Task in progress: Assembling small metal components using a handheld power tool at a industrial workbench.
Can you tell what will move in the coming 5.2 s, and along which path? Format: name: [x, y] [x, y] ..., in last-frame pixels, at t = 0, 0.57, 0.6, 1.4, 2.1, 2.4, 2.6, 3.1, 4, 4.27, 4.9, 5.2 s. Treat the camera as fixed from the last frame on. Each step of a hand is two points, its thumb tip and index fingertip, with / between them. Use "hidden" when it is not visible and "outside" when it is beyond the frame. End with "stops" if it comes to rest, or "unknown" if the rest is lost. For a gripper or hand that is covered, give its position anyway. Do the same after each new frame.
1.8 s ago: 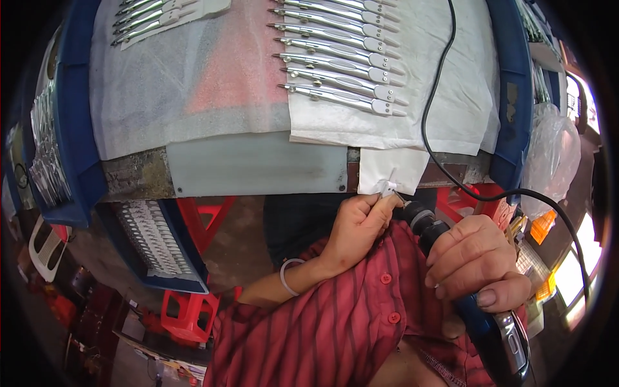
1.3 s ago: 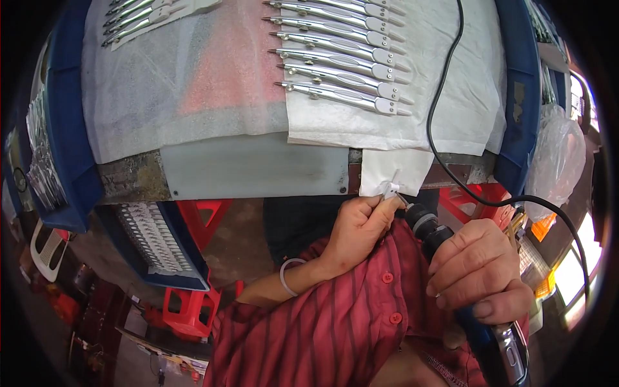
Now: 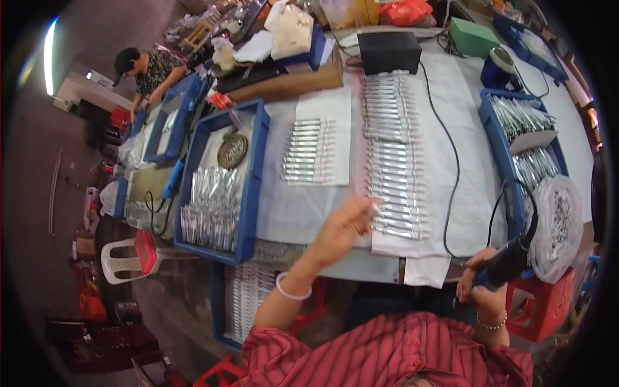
blue and black electric screwdriver: [500, 268] [489, 259] [488, 259] [489, 286] [489, 305] [486, 309] [488, 307] [472, 304] [453, 292] [477, 300] [442, 312] [439, 313]
silver drawing compass: [370, 209] [313, 114] [313, 115] [314, 115] [314, 115] [314, 115] [314, 115] hidden hidden hidden hidden hidden
silver drawing compass: [389, 138] [389, 138] [389, 138] [389, 138] [391, 134] [388, 128] [397, 158] [411, 300] [418, 296] [420, 287] stops
left hand: [370, 217]/[379, 201] [317, 116]/[320, 112] [318, 117]/[322, 113] [365, 130]/[371, 124] [400, 144]/[401, 135] [398, 137]/[394, 127] [404, 164]/[402, 151] [413, 300]/[420, 289] [417, 280]/[429, 293] [423, 285]/[434, 293] [426, 290]/[435, 294] [427, 290]/[436, 295]
right hand: [473, 290]/[475, 261] [459, 281]/[466, 256] [459, 280]/[466, 255] [458, 307]/[466, 277] [461, 323]/[467, 302] [455, 327]/[465, 299] [455, 325]/[466, 294] [441, 320]/[449, 290] [429, 307]/[436, 287] [451, 327]/[471, 279] [429, 342]/[446, 304] [434, 325]/[442, 310]

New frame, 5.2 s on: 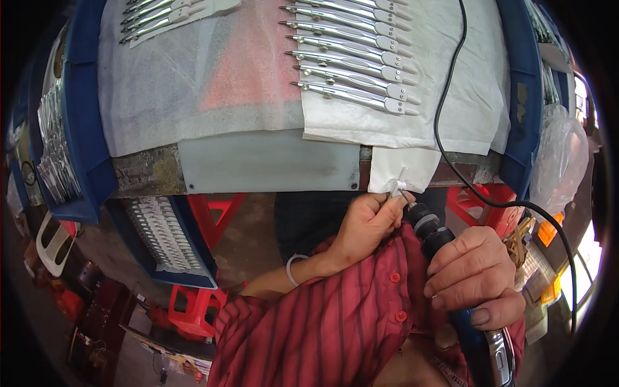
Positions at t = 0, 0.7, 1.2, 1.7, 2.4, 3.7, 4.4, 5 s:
blue and black electric screwdriver: [464, 310] [458, 300] [468, 311] [469, 305] [469, 297] [475, 297] [470, 299] [503, 296]
right hand: [452, 326]/[476, 315] [444, 316]/[460, 306] [438, 345]/[484, 316] [440, 340]/[483, 308] [461, 309]/[475, 297] [445, 326]/[492, 296] [442, 335]/[486, 301] [470, 329]/[532, 278]

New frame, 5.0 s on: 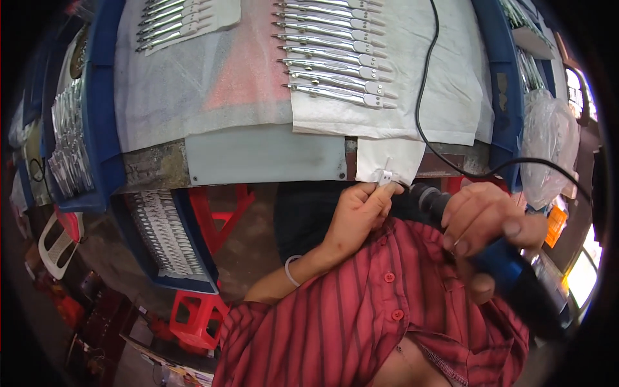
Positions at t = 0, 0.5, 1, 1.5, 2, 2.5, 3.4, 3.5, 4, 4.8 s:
blue and black electric screwdriver: [493, 256] [501, 185] [500, 213] [482, 195] [480, 204] [473, 228] [472, 232] [489, 240] [480, 253] [453, 174]
silver drawing compass: [382, 185] [394, 225] outside outside stops
silver drawing compass: hidden hidden outside outside outside outside outside outside [378, 211] [373, 204]
left hand: [388, 187]/[399, 194] [395, 205]/[412, 220] outside outside outside outside outside outside [383, 213]/[389, 207] [368, 177]/[393, 194]
right hand: [465, 301]/[519, 228] [460, 223]/[450, 168] [460, 240]/[467, 189] [440, 227]/[448, 181] [438, 233]/[451, 187] [438, 252]/[456, 212] [437, 252]/[454, 215] [445, 253]/[467, 211] [435, 262]/[454, 216] [419, 189]/[432, 159]

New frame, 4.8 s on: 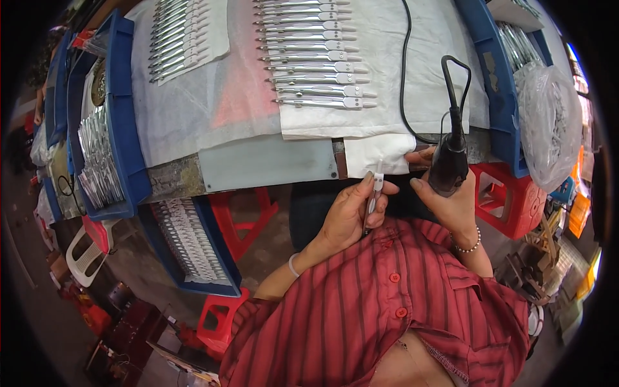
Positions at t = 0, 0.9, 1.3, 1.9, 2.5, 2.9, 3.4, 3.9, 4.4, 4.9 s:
blue and black electric screwdriver: [449, 164] [454, 165] [437, 151] [438, 175] [447, 194] [428, 196] [475, 242] [437, 259] [422, 257] [415, 249]
silver drawing compass: [372, 201] [376, 169] [376, 157] [363, 210] [377, 194] [376, 193] [379, 185] [383, 185] stops
left hand: [365, 176]/[392, 190] [365, 127]/[399, 128] [362, 117]/[391, 111] [356, 191]/[381, 204] [366, 173]/[390, 187] [369, 173]/[390, 189] [382, 184]/[397, 188] [388, 187]/[400, 188] [387, 187]/[401, 187] [390, 189]/[401, 196]
right hand: [416, 183]/[425, 152] [422, 182]/[431, 155] [413, 178]/[418, 146] [411, 195]/[417, 165] [410, 206]/[417, 168] [399, 220]/[400, 181] [443, 284]/[486, 210] [416, 309]/[450, 257] [411, 278]/[428, 258] [395, 283]/[410, 252]

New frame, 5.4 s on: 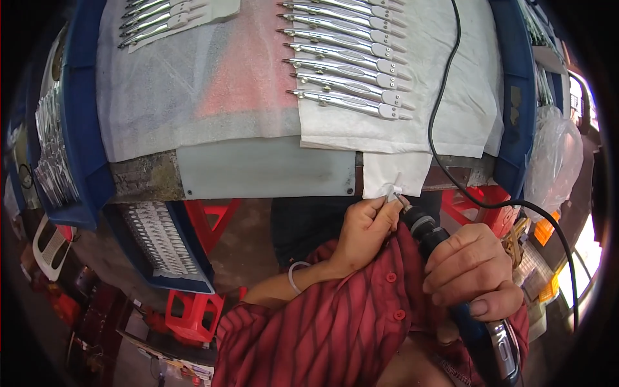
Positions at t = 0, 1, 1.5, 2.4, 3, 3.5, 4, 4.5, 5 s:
blue and black electric screwdriver: [461, 305] [459, 302] [464, 305] [465, 300] [467, 303] [508, 329] [523, 304] [535, 274] [540, 240]
silver drawing compass: [391, 198] [391, 201] [391, 199] [391, 197] [390, 200] [380, 195] [318, 224] outside outside
left hand: [396, 204]/[407, 205] [396, 205]/[405, 208] [397, 204]/[406, 206] [397, 202]/[406, 206] [397, 206]/[405, 211] [390, 200]/[399, 204] [321, 239]/[332, 197] outside outside
right hand: [435, 339]/[475, 308] [448, 320]/[468, 302] [445, 333]/[474, 312] [450, 327]/[483, 304] [436, 335]/[477, 302] [476, 350]/[537, 319] [491, 306]/[530, 270] [508, 283]/[532, 233] [521, 248]/[528, 191]

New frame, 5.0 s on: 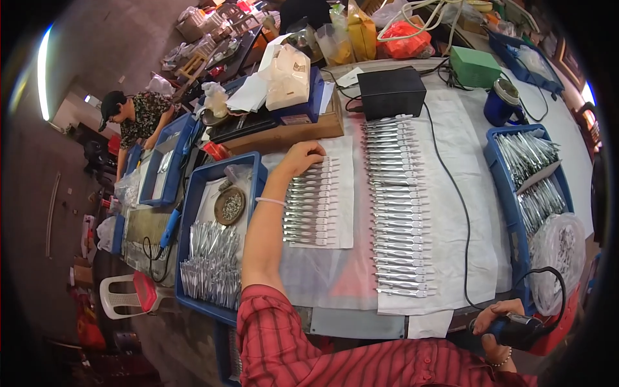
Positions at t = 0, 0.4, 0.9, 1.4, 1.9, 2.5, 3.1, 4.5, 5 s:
blue and black electric screwdriver: [510, 330] [509, 331] [513, 364] [513, 367] [512, 362] [511, 363] [473, 356] [447, 370] [439, 373]
silver drawing compass: [396, 183] [396, 183] [396, 183] [396, 183] [403, 172] [404, 178] [421, 353] [428, 338] [427, 338]
left hand: [321, 160]/[322, 156] [320, 156]/[323, 152] [298, 180]/[302, 173] [389, 289]/[395, 282] [410, 184]/[414, 174] [409, 181]/[406, 173] [426, 352]/[433, 350] [433, 341]/[441, 343] [432, 341]/[442, 342]
right hand: [485, 339]/[500, 307] [480, 337]/[497, 308] [486, 372]/[505, 339] [484, 374]/[504, 343] [481, 370]/[503, 339] [476, 371]/[499, 340] [442, 366]/[455, 339] outside/[452, 366] [438, 385]/[444, 374]

